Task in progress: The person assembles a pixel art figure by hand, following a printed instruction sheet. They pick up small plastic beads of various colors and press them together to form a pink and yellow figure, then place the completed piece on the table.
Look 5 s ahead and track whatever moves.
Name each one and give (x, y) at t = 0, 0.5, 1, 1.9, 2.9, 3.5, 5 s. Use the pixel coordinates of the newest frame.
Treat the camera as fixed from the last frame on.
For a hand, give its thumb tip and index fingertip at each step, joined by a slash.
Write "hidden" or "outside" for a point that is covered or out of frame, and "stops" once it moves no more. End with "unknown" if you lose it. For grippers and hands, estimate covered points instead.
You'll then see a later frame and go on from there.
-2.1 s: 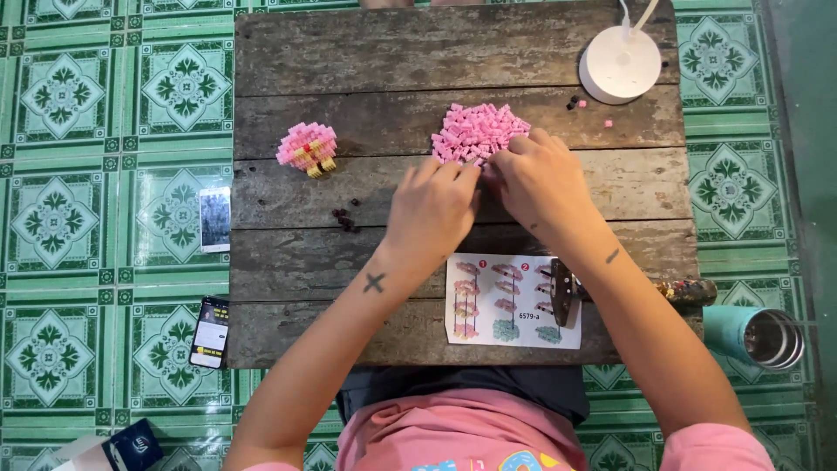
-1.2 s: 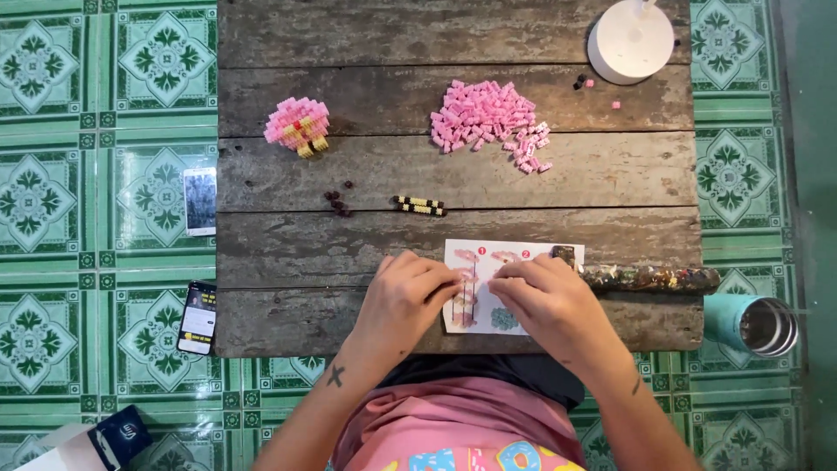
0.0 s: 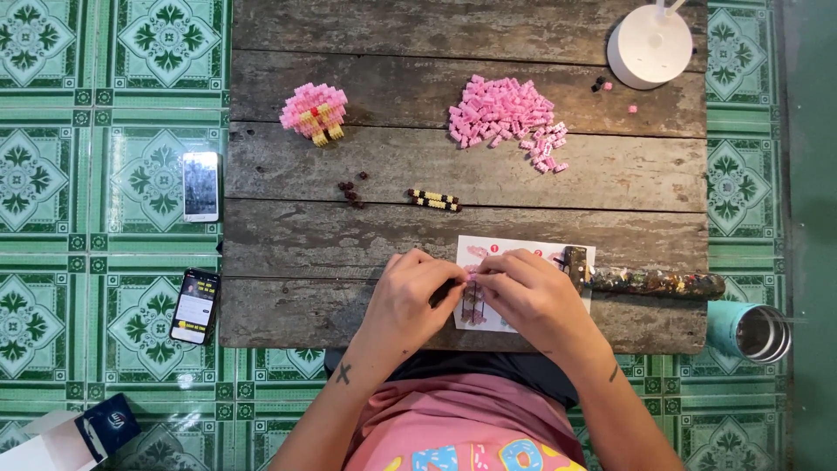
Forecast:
black and yellow bead strip: (437, 204) (439, 206) (519, 239) (526, 288) (505, 275) hidden (483, 293)
pink bead arch assembly: (469, 277) (472, 273) (470, 280) (469, 275) (448, 281) (467, 290) (467, 285)
printed instruction sheet: (523, 283) (523, 283) (523, 283) (523, 283) (489, 273) stops
left hand: (460, 284)/(467, 278) (466, 282)/(471, 278) (468, 291)/(468, 271) (464, 284)/(464, 274) (446, 281)/(445, 282) (466, 291)/(461, 290) (465, 293)/(461, 295)
right hand: (477, 279)/(482, 283) (459, 223)/(463, 218) (545, 265)/(539, 246) (547, 298)/(538, 291) (527, 291)/(516, 284) (487, 295)/(480, 293) (549, 175)/(551, 165)

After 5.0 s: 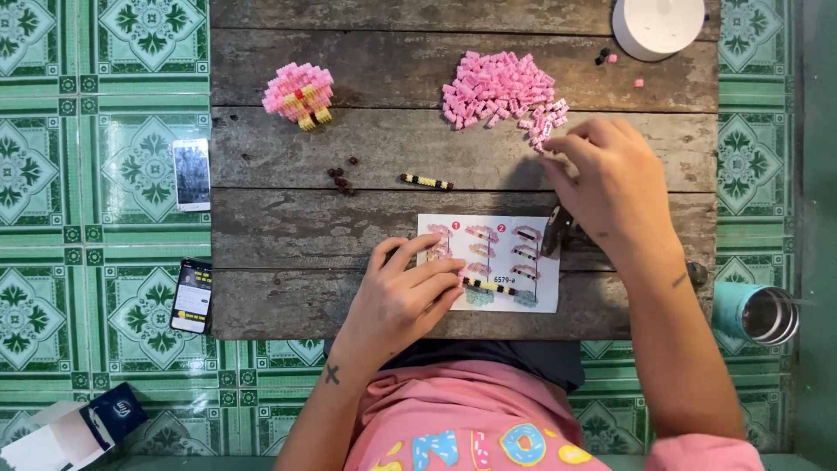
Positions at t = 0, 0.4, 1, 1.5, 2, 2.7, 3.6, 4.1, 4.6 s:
left hand: (461, 283)/(457, 285) (462, 286)/(456, 289) (463, 285)/(456, 285) (452, 278)/(458, 279) (452, 278)/(458, 281) (452, 278)/(459, 280) (455, 288)/(454, 283) (460, 291)/(461, 279) (473, 296)/(461, 287)
right hand: (550, 157)/(552, 147) (540, 159)/(539, 153) (483, 262)/(484, 261) (494, 269)/(489, 268) (483, 278)/(480, 281) (484, 273)/(481, 276) (542, 155)/(529, 141) (538, 207)/(533, 195) (530, 288)/(532, 286)

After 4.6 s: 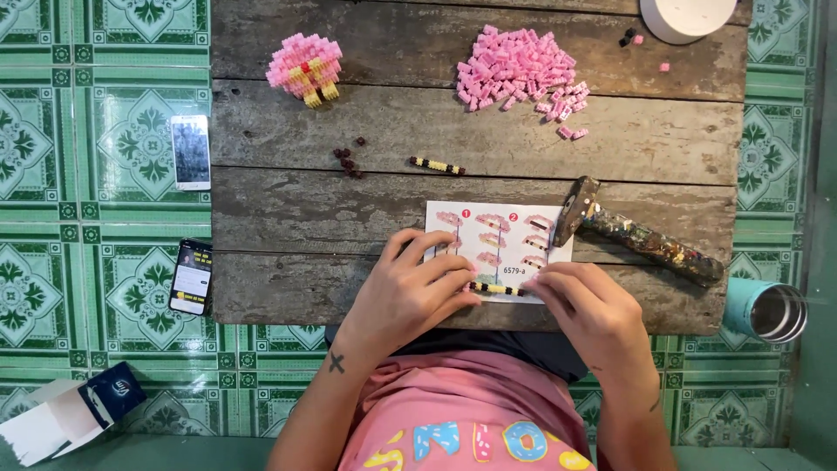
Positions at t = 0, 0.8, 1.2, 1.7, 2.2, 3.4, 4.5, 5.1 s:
left hand: (481, 287)/(469, 278) (477, 283)/(472, 280) (476, 284)/(471, 280) (475, 283)/(471, 280) (472, 288)/(475, 276) (473, 284)/(471, 281) (476, 282)/(480, 274) (467, 286)/(485, 267)
right hand: (539, 281)/(541, 279) (501, 271)/(498, 278) (499, 271)/(495, 274) (509, 251)/(507, 258) (588, 147)/(591, 137) (510, 267)/(499, 269) (533, 168)/(538, 161) (502, 96)/(503, 82)

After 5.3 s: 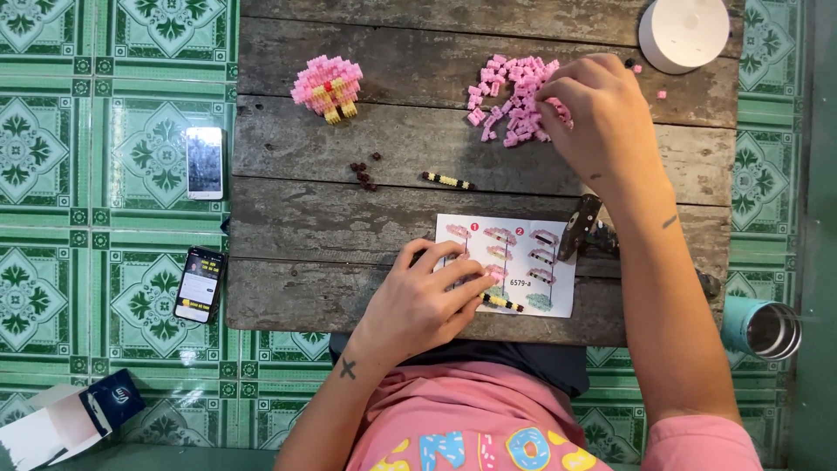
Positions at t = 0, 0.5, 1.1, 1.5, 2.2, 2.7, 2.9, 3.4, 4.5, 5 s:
right hand: (545, 104)/(543, 97) (494, 139)/(500, 132) (533, 278)/(528, 274) (508, 275)/(503, 276) (509, 279)/(508, 279) (512, 145)/(519, 136) (513, 148)/(515, 136) (518, 145)/(509, 136) (543, 281)/(536, 279) (519, 278)/(514, 282)

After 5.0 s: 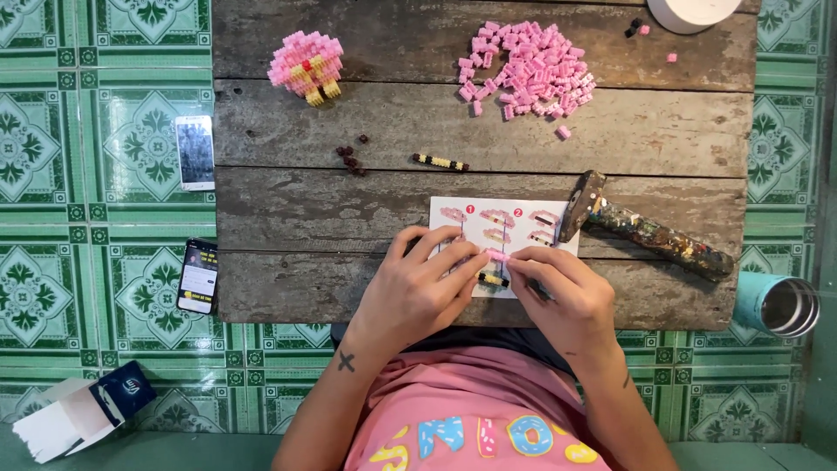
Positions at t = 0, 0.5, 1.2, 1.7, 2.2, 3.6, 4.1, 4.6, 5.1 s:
small pink bead: (564, 132) (564, 132) (562, 133) (544, 204) (527, 276) (499, 264) hidden hidden hidden
right hand: (517, 261)/(512, 265) (518, 261)/(512, 264) (571, 153)/(574, 140) (564, 241)/(561, 225) (534, 289)/(535, 283) (515, 267)/(507, 269) (524, 136)/(518, 123) (526, 171)/(519, 153) (552, 270)/(538, 258)

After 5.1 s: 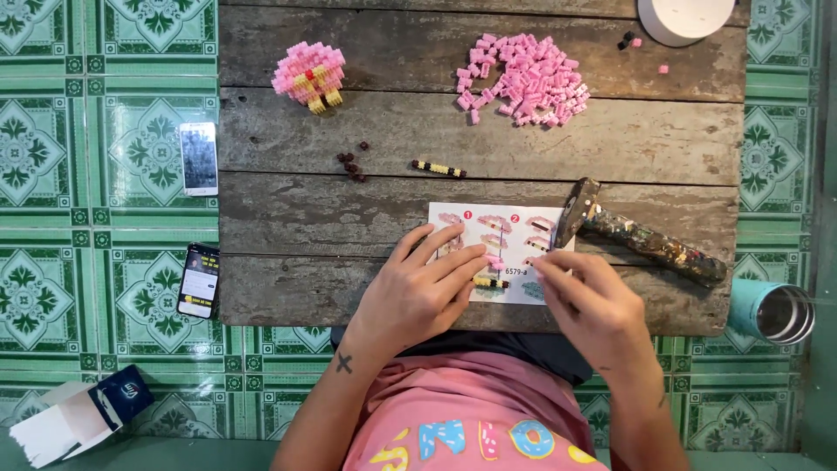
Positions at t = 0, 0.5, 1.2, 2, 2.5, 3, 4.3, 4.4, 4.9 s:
left hand: (471, 277)/(485, 255) (473, 280)/(485, 258) (473, 278)/(484, 256) (471, 276)/(485, 254) (472, 277)/(485, 253) (459, 162)/(471, 139) (495, 89)/(493, 68) (495, 86)/(494, 65) (496, 77)/(492, 57)
right hand: (551, 275)/(537, 262) (530, 273)/(519, 269) (530, 271)/(526, 267) (513, 267)/(508, 270) (518, 269)/(512, 269) (522, 138)/(521, 125) (508, 89)/(512, 98) (509, 87)/(511, 95) (512, 77)/(511, 86)

